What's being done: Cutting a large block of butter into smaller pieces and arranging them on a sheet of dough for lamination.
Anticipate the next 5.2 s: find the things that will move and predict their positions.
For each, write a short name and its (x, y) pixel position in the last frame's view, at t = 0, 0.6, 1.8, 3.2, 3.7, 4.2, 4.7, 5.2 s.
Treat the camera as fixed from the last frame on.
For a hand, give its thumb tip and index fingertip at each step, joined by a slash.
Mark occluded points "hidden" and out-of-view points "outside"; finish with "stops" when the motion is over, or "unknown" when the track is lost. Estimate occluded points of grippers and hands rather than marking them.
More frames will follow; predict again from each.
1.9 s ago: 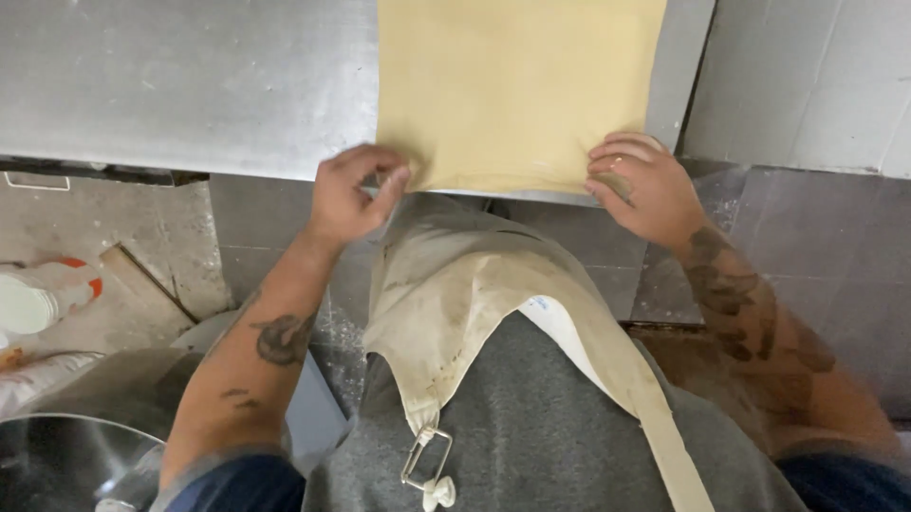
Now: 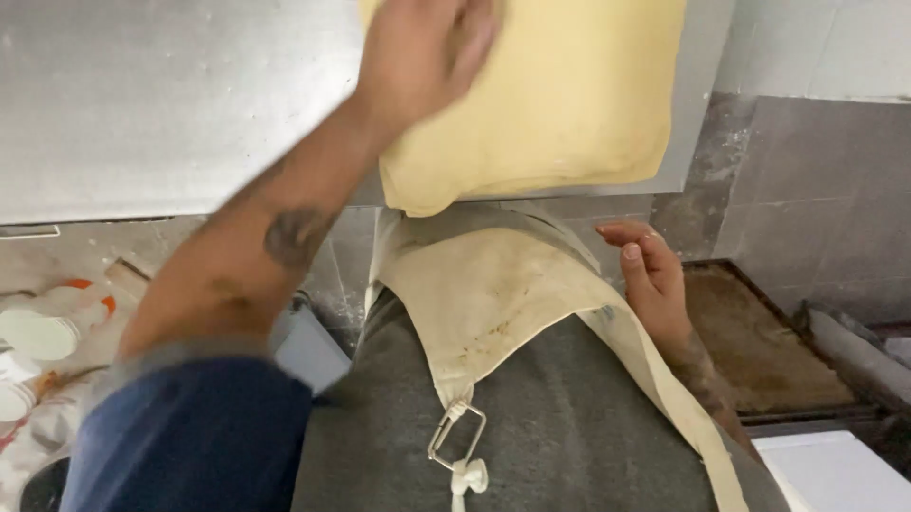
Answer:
right hand: (627, 242)/(601, 229) (600, 222)/(578, 217) (636, 219)/(628, 209) (681, 242)/(662, 233) (684, 242)/(657, 235) (671, 195)/(639, 198) (625, 211)/(605, 214) (607, 211)/(606, 193)

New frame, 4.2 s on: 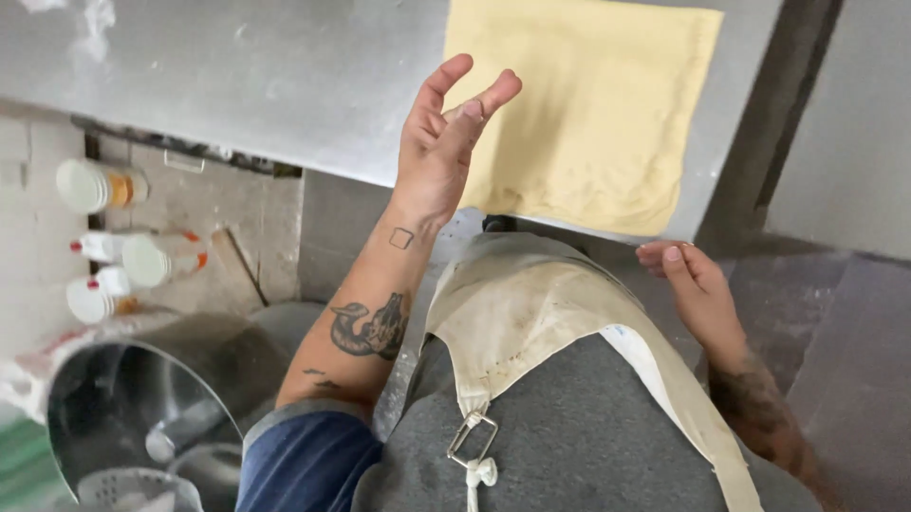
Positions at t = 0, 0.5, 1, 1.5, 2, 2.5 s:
folded yellow dough sheet: (581, 114) (581, 114) (581, 114) (569, 100) (565, 102) (563, 76)
left hand: (477, 111)/(468, 67) (264, 219)/(268, 215) (385, 343)/(394, 326) (464, 145)/(436, 140) (486, 127)/(457, 142) (480, 120)/(486, 113)
right hand: (669, 249)/(644, 252) (616, 240)/(604, 247) (607, 248)/(614, 239) (655, 168)/(678, 185) (634, 148)/(646, 172) (632, 131)/(637, 135)

